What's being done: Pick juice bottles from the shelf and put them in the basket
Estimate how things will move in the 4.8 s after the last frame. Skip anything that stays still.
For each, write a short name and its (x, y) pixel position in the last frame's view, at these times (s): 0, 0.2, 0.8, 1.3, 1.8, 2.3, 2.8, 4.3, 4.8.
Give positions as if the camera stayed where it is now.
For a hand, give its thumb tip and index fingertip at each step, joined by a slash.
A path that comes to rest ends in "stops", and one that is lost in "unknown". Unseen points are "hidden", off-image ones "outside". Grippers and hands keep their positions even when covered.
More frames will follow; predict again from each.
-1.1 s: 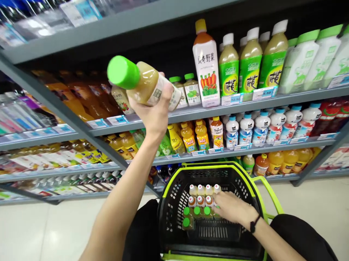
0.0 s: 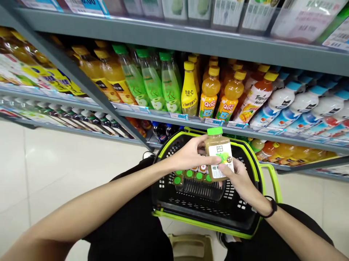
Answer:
green-capped juice bottle with white label: (219, 154) (219, 157) (220, 157) (226, 158) (223, 159) (222, 160) (222, 160) (230, 167) (220, 154)
left hand: (222, 162)/(222, 142) (222, 167)/(221, 146) (223, 172)/(226, 145) (225, 173)/(232, 145) (221, 176)/(229, 147) (222, 176)/(227, 149) (221, 177)/(227, 150) (220, 173)/(243, 157) (218, 145)/(219, 139)
right hand: (217, 165)/(212, 160) (218, 168)/(215, 162) (210, 177)/(213, 159) (212, 182)/(215, 166) (210, 184)/(212, 168) (210, 184)/(212, 169) (209, 183)/(213, 169) (217, 169)/(228, 148) (220, 169)/(218, 151)

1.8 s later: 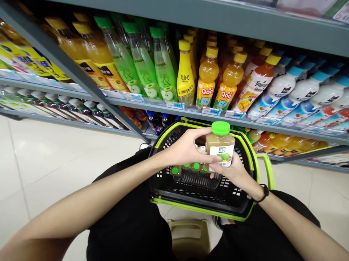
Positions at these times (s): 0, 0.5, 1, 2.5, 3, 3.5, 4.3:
green-capped juice bottle with white label: (220, 147) (219, 147) (219, 148) (226, 155) (217, 142) (226, 140) (214, 140)
left hand: (218, 163)/(226, 135) (219, 163)/(224, 137) (218, 164)/(224, 138) (216, 161)/(240, 143) (214, 132)/(216, 127) (214, 133)/(216, 125) (214, 126)/(211, 131)
right hand: (206, 171)/(209, 156) (206, 171)/(209, 157) (205, 170)/(209, 157) (214, 158)/(225, 136) (217, 156)/(215, 140) (237, 143)/(215, 146) (211, 158)/(219, 129)

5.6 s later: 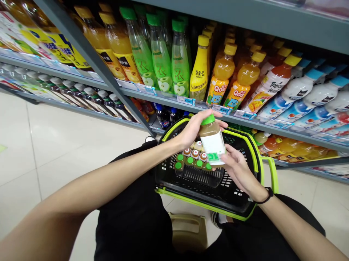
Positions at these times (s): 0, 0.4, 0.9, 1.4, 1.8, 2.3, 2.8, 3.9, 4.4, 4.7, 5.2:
green-capped juice bottle with white label: (212, 141) (220, 141) (201, 172) (192, 169) (191, 169) stops
green-capped juice bottle with white label: hidden hidden hidden hidden hidden hidden outside outside (223, 146) (224, 147) (224, 155)
left hand: (216, 108)/(222, 118) (220, 128)/(219, 126) (199, 179)/(202, 173) (201, 174)/(196, 171) (195, 177)/(192, 174) (198, 179)/(196, 176) unknown
right hand: (220, 152)/(215, 149) (231, 141)/(217, 153) (227, 160)/(232, 163) (227, 166)/(230, 168) (226, 166)/(228, 167) (225, 167)/(228, 166) (224, 167)/(226, 165) (219, 166)/(218, 167) (223, 146)/(222, 137) (217, 155)/(222, 141) (223, 162)/(220, 143)

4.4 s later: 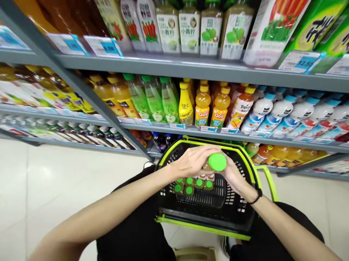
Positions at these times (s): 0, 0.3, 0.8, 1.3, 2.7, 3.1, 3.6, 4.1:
green-capped juice bottle with white label: (214, 162) (214, 163) (216, 171) (201, 155) (200, 161) (202, 163) (202, 162) (202, 159)
left hand: (218, 173)/(221, 152) (219, 174)/(221, 153) (221, 182)/(224, 162) (206, 147)/(204, 142) (201, 141)/(209, 144) (202, 142)/(210, 144) (201, 141)/(210, 143) (196, 137)/(210, 140)
right hand: (211, 163)/(211, 154) (208, 173)/(211, 158) (214, 178)/(210, 161) (208, 172)/(205, 168) (203, 182)/(213, 173) (202, 185)/(216, 168) (204, 181)/(218, 165) (214, 171)/(205, 172)

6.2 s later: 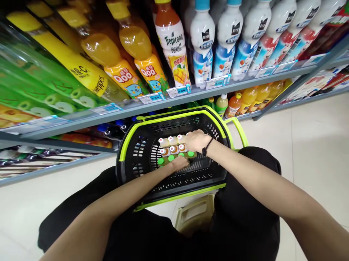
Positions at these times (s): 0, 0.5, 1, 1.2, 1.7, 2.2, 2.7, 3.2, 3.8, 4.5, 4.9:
green-capped juice bottle with white label: hidden outside outside outside outside hidden (175, 136) (183, 146) (166, 132) (154, 130) (157, 129)

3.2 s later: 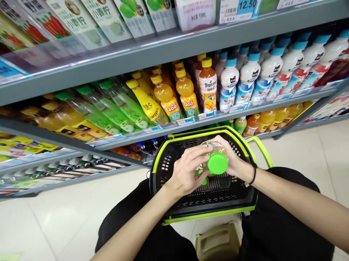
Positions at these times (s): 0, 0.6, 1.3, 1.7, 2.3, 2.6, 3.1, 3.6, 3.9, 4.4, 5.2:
green-capped juice bottle with white label: (215, 160) (200, 148) (192, 146) (195, 146) (194, 146) (199, 142) (201, 145) (200, 145) (201, 146) (203, 150) (201, 146)
left hand: (209, 167)/(210, 158) (202, 154)/(190, 134) (184, 142)/(185, 133) (198, 155)/(188, 133) (196, 154)/(189, 135) (194, 150)/(187, 132) (199, 154)/(190, 134) (199, 153)/(190, 136) (200, 156)/(190, 136) (205, 163)/(186, 141) (193, 153)/(186, 134)
right hand: (210, 140)/(208, 146) (206, 146)/(189, 161) (195, 153)/(186, 156) (191, 169)/(193, 145) (189, 164)/(195, 144) (202, 142)/(197, 148) (204, 147)/(201, 151) (204, 151)/(199, 151) (205, 148)/(202, 151) (209, 147)/(197, 151) (201, 151)/(195, 148)

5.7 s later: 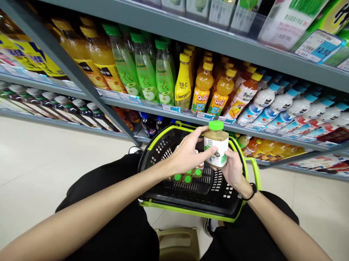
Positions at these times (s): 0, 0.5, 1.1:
green-capped juice bottle with white label: (216, 145) (226, 152) (226, 156)
left hand: (216, 150)/(213, 129) (223, 161)/(220, 132) (225, 170)/(218, 136)
right hand: (224, 149)/(214, 143) (231, 145)/(210, 156) (233, 145)/(212, 164)

